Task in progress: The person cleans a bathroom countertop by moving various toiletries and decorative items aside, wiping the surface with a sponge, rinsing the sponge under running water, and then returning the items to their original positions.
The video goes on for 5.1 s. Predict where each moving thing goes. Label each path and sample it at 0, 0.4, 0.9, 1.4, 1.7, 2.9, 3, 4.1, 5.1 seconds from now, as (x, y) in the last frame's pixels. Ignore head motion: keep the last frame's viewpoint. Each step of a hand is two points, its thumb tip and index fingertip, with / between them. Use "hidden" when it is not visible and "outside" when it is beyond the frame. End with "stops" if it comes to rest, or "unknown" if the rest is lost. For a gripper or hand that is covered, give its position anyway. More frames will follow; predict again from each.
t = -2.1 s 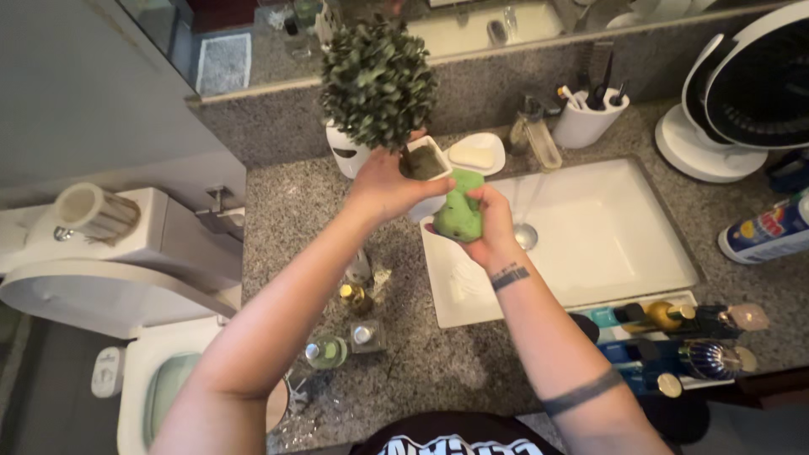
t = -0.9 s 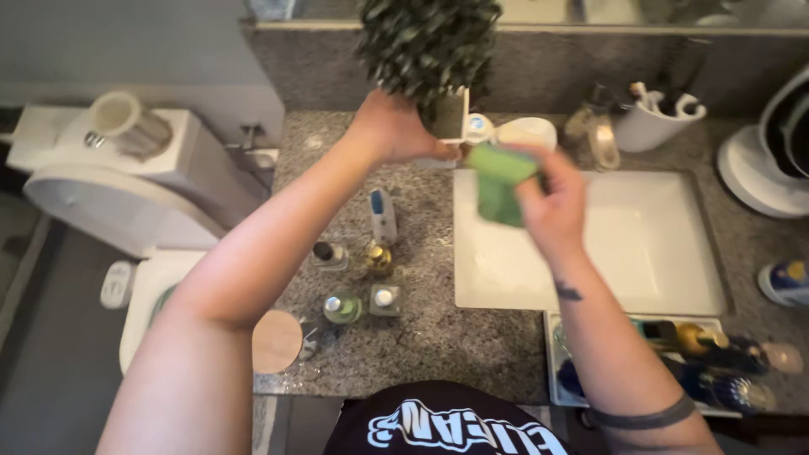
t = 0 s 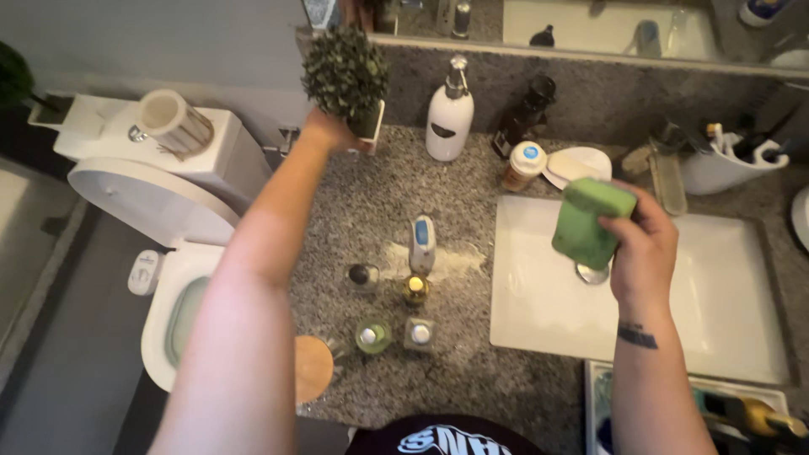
green and blue sponge: (590, 222) (565, 231) (553, 240) (547, 249) (554, 251) (522, 263) (552, 226) (491, 222) (543, 261)
white container with blue top: (422, 243) (422, 243) (422, 243) (422, 243) (423, 235) (467, 223) (474, 233) (451, 194) (418, 127)
left hand: (370, 155)/(356, 96) (361, 158)/(348, 112) (353, 158)/(320, 109) (452, 248)/(409, 208) (445, 259)/(427, 208) (459, 258)/(484, 202) (461, 260)/(487, 204) (453, 191)/(442, 174) (430, 116)/(385, 99)
right hand: (607, 221)/(610, 184) (577, 226)/(580, 199) (565, 236)/(565, 209) (558, 244)/(560, 224) (561, 254)/(573, 227) (543, 276)/(515, 251) (572, 252)/(557, 216) (516, 242)/(488, 233) (561, 272)/(540, 251)

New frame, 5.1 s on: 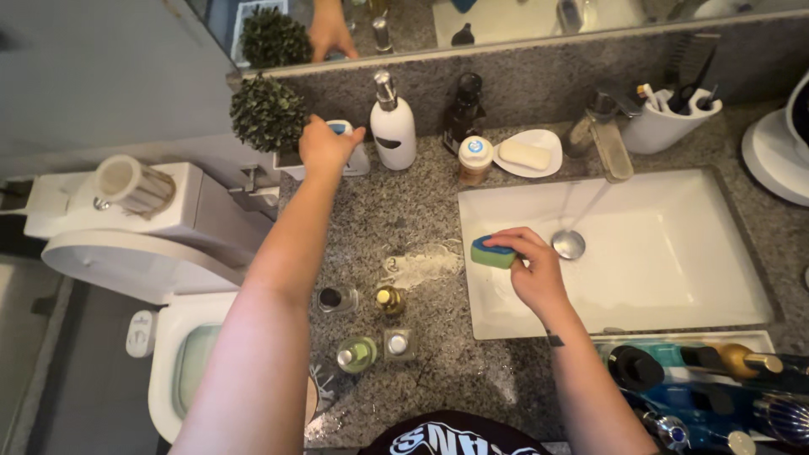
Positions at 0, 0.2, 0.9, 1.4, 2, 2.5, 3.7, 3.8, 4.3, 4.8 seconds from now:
green and blue sponge: (494, 252) (492, 250) (479, 240) (484, 237) (506, 213) (487, 208) (473, 240) (482, 228) (516, 219) (489, 235)
clear perfume bottle with black cap: (336, 300) (336, 300) (336, 300) (324, 279) (421, 219) (445, 219) (462, 265) (461, 262) (462, 226) (472, 205)
left hand: (363, 132)/(317, 124) (366, 139)/(304, 119) (311, 318)/(317, 273) (331, 303)/(331, 267) (418, 247)/(429, 201) (449, 243)/(450, 199) (464, 280)/(471, 235) (462, 282)/(470, 242) (473, 248)/(463, 209) (487, 217)/(460, 192)
right hand: (515, 258)/(488, 242) (514, 259)/(487, 241) (488, 241)/(490, 221) (489, 236)/(491, 216) (511, 219)/(492, 206) (531, 224)/(494, 212) (500, 244)/(459, 247) (516, 232)/(472, 247) (534, 232)/(496, 208) (512, 251)/(488, 218)

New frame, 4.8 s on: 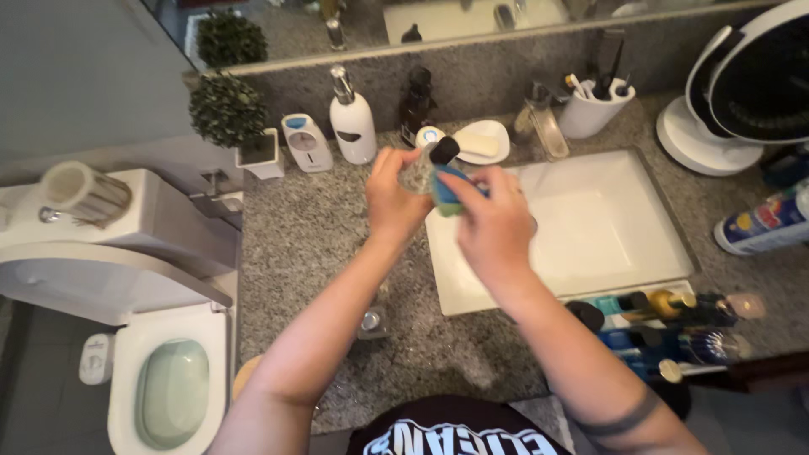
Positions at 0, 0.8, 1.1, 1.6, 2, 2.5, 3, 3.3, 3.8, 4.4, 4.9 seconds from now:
green and blue sponge: (449, 190) (496, 214) (495, 223) (501, 230) (486, 226) (464, 200) (437, 212) (460, 173) (486, 214) (508, 232) (506, 234)
clear perfume bottle with black cap: (432, 164) (290, 192) (279, 185) (279, 184) (286, 194) stops
gold perfume bottle: (362, 281) (362, 281) (362, 281) (362, 281) (362, 281) (399, 230) (423, 211) (422, 204) (350, 178) (323, 171) (322, 172)
left hand: (447, 181)/(423, 160) (303, 212)/(296, 181) (293, 206)/(283, 178) (293, 208)/(279, 173) (332, 287)/(344, 252) (402, 249)/(407, 220) (431, 233)/(423, 195) (434, 230)/(419, 197) (363, 196)/(350, 168) (327, 188)/(318, 161) (325, 186)/(315, 154)
right hand: (469, 203)/(447, 174) (511, 220)/(490, 198) (512, 231)/(493, 208) (512, 236)/(500, 216) (491, 220)/(497, 208) (462, 218)/(464, 187) (464, 225)/(443, 199) (480, 189)/(465, 170) (487, 216)/(487, 191) (509, 237)/(511, 212) (505, 239)/(507, 212)

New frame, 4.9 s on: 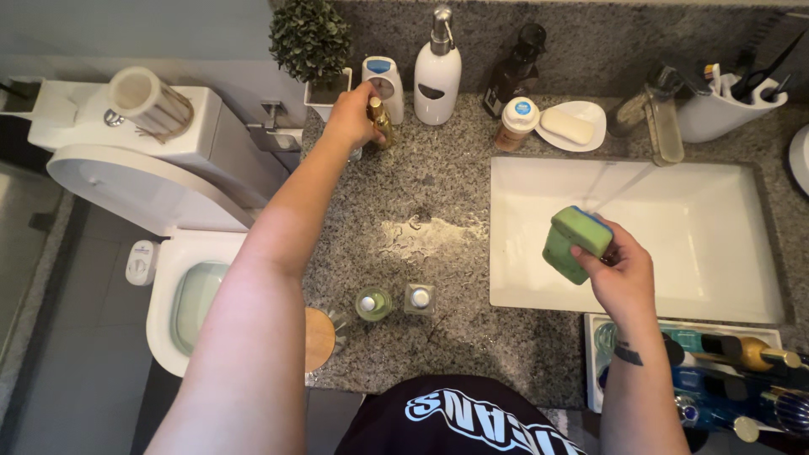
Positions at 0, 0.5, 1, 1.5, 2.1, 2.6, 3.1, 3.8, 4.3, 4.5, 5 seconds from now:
green and blue sponge: (576, 244) (561, 238) (530, 242) (579, 216) (533, 255) (573, 233) (592, 177) (620, 207) (616, 221) (602, 221) (529, 209)
square clear perfume bottle with silver cap: (420, 298) (420, 298) (451, 276) (504, 223) (512, 232) (540, 262) (556, 289) (413, 136) (418, 131) (424, 139) (424, 139)
left hand: (379, 140)/(375, 101) (416, 327)/(419, 269) (449, 298)/(456, 258) (499, 250)/(500, 191) (518, 246)/(500, 202) (537, 275)/(532, 228) (531, 301)/(542, 207) (400, 147)/(408, 109) (407, 137)/(417, 104) (427, 157)/(425, 118) (349, 330)/(375, 284)
right hand: (574, 249)/(584, 219) (558, 244)/(574, 212) (545, 259)/(534, 223) (590, 241)/(585, 201) (546, 276)/(529, 245) (608, 247)/(564, 240) (633, 204)/(592, 220) (637, 233)/(610, 210) (629, 250)/(606, 221) (614, 244)/(594, 218) (534, 215)/(537, 192)

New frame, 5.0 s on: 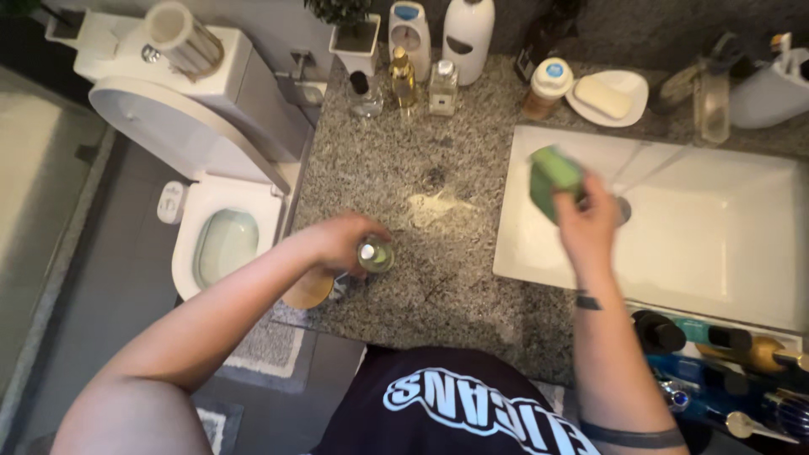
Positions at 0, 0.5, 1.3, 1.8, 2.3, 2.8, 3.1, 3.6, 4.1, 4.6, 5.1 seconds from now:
green and blue sponge: (556, 183) (493, 181) (531, 191) (591, 190) (567, 194) (575, 236) (576, 233) (649, 214) outside outside outside
round green perfume bottle: (374, 254) (446, 215) (541, 170) (512, 186) (506, 128) (496, 95) (494, 94) stops
left hand: (359, 281)/(390, 241) (441, 232)/(447, 192) (532, 186)/(526, 160) (527, 210)/(519, 166) (506, 141)/(509, 105) (486, 105)/(511, 76) (484, 106)/(513, 70) (450, 202)/(450, 188) (556, 347)/(558, 329) (600, 353)/(591, 313) (590, 354)/(578, 306)
right hand: (561, 189)/(568, 166) (504, 201)/(499, 160) (533, 224)/(530, 188) (610, 202)/(584, 165) (584, 193)/(587, 166) (587, 237)/(594, 210) (585, 236)/(595, 211) (683, 230)/(690, 205) outside outside outside

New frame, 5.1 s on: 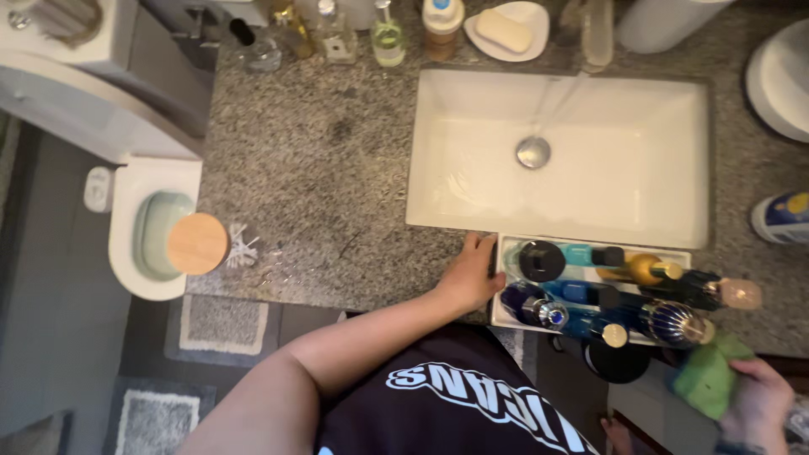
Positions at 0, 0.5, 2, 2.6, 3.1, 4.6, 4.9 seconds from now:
green and blue sponge: (710, 375) (636, 183) (339, 223) (243, 180) (245, 127) (558, 137) (675, 146)
clear jar with round wooden lid: (200, 244) (200, 244) (155, 258) (217, 263) (225, 257) (210, 231) (210, 231)
left hand: (503, 278)/(492, 234) (333, 244)/(323, 225) (163, 257)/(27, 237) (229, 259)/(134, 232) (231, 264)/(146, 223) (316, 194)/(315, 164) (535, 141)/(545, 123)
right hand: (744, 358)/(739, 344) (632, 212)/(649, 150) (378, 233)/(348, 248) (279, 194)/(239, 203) (278, 138)/(235, 147) (581, 140)/(590, 101) (684, 131)/(676, 128)

